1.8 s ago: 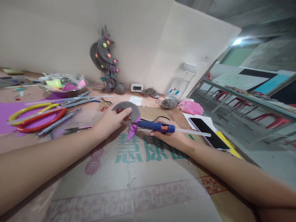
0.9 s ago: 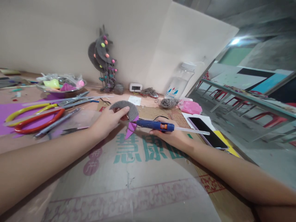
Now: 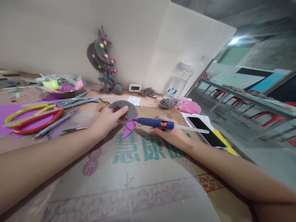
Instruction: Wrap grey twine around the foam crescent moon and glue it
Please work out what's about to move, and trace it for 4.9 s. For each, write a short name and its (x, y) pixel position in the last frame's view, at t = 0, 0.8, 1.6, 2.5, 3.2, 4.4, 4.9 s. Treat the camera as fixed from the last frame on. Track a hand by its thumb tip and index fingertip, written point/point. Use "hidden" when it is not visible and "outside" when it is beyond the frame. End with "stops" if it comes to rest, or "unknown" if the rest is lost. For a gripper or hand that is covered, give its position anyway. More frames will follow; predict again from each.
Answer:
blue hot glue gun: (157, 123) (158, 121) (159, 119) (172, 93) (143, 94) stops
right hand: (150, 128)/(156, 127) (152, 127)/(158, 127) (153, 124)/(154, 121) (166, 99)/(161, 109) (144, 100)/(146, 99) (140, 119)/(139, 121) (139, 121)/(139, 124)

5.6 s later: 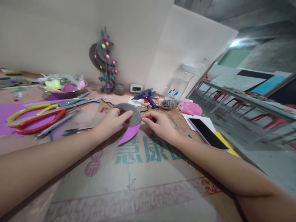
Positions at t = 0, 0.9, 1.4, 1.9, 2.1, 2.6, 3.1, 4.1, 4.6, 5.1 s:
purple foam crescent wrapped in grey twine: (135, 116) (135, 116) (137, 117) (137, 117) (135, 115) (137, 115) (137, 115) (139, 112) stops
left hand: (135, 111)/(136, 114) (137, 110)/(136, 114) (137, 111)/(137, 114) (137, 112)/(137, 114) (135, 109)/(134, 114) (137, 112)/(135, 116) (137, 112)/(132, 119) (140, 120)/(133, 124) (140, 120)/(134, 126) (139, 123)/(135, 126)
right hand: (143, 118)/(142, 121) (144, 119)/(142, 114) (141, 127)/(139, 126) (140, 125)/(139, 125) (137, 128)/(137, 124) (143, 120)/(142, 125) (140, 124)/(140, 123) (141, 121)/(140, 123) (142, 119)/(141, 121) (143, 118)/(143, 122)

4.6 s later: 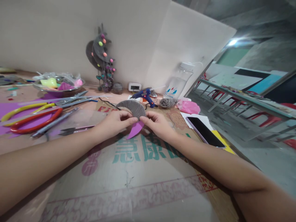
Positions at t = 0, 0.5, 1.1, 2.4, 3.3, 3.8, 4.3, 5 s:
purple foam crescent wrapped in grey twine: (138, 110) (138, 111) (139, 111) (130, 108) (130, 111) (133, 113) (145, 129) (144, 126)
pink-handled thread snips: (75, 130) (75, 130) (75, 130) (75, 130) (75, 130) (75, 130) (75, 130) (92, 123)
left hand: (138, 119)/(132, 125) (137, 121)/(133, 125) (138, 120)/(133, 125) (129, 107)/(124, 114) (128, 108)/(120, 115) (131, 111)/(125, 118) (141, 130)/(132, 135) (140, 128)/(130, 134)
right hand: (140, 118)/(139, 120) (141, 117)/(141, 121) (141, 116)/(141, 120) (148, 109)/(140, 114) (127, 120)/(123, 119) unknown

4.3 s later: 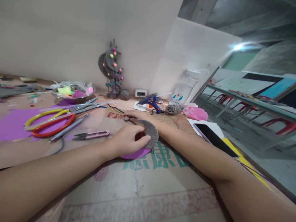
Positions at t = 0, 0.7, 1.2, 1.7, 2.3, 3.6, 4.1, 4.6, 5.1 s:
purple foam crescent wrapped in grey twine: (153, 136) (152, 134) (151, 132) (151, 131) (147, 123) (150, 122) (152, 121) stops
pink-handled thread snips: (90, 135) (103, 129) (117, 114) (134, 117) (166, 121) (170, 127) stops
left hand: (150, 137)/(141, 142) (148, 135)/(138, 140) (148, 132)/(140, 138) (148, 132)/(141, 138) (146, 123)/(140, 130) (149, 133)/(142, 138) (146, 121)/(146, 130) (149, 135)/(143, 138) (141, 130)/(139, 136)
right hand: (129, 120)/(123, 115) (116, 128)/(114, 127) (121, 113)/(119, 114) unknown

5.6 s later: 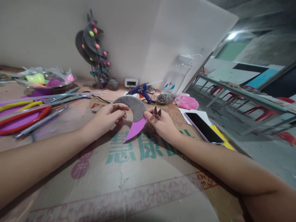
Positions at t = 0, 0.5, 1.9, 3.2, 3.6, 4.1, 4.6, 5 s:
pink-handled thread snips: (157, 113) (157, 112) (161, 112) (154, 117) (151, 113) (140, 121) stops
left hand: (128, 111)/(129, 111) (133, 116)/(125, 125) (125, 108)/(125, 106) (134, 120)/(130, 129) (133, 114)/(127, 125) stops
right hand: (145, 112)/(145, 117) (146, 111)/(148, 116) (149, 110)/(151, 116) (142, 116)/(146, 122) (146, 115)/(145, 112) (146, 122)/(139, 117) stops

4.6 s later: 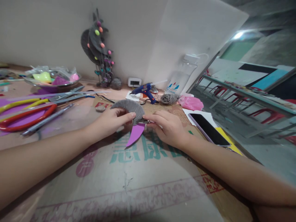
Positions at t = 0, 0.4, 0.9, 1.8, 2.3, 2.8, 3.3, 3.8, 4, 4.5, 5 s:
pink-handled thread snips: (145, 121) (144, 122) (145, 122) (145, 122) (145, 122) (145, 124) (144, 124) (146, 122) (158, 114) (156, 116) (159, 115)
left hand: (137, 113)/(131, 123) (137, 114)/(131, 124) (136, 113)/(130, 124) (136, 114)/(131, 124) (137, 114)/(131, 124) (137, 114)/(131, 124) (137, 115)/(130, 125) (137, 115)/(130, 125) (138, 116)/(131, 126) (140, 122)/(133, 128) (140, 123)/(134, 128)
right hand: (150, 123)/(144, 118) (149, 124)/(144, 119) (149, 123)/(146, 119) (149, 123)/(146, 119) (149, 123)/(146, 120) (149, 124)/(145, 120) (148, 125)/(144, 120) (149, 123)/(146, 117) (149, 118)/(148, 111) (145, 118)/(148, 125) (148, 116)/(151, 122)

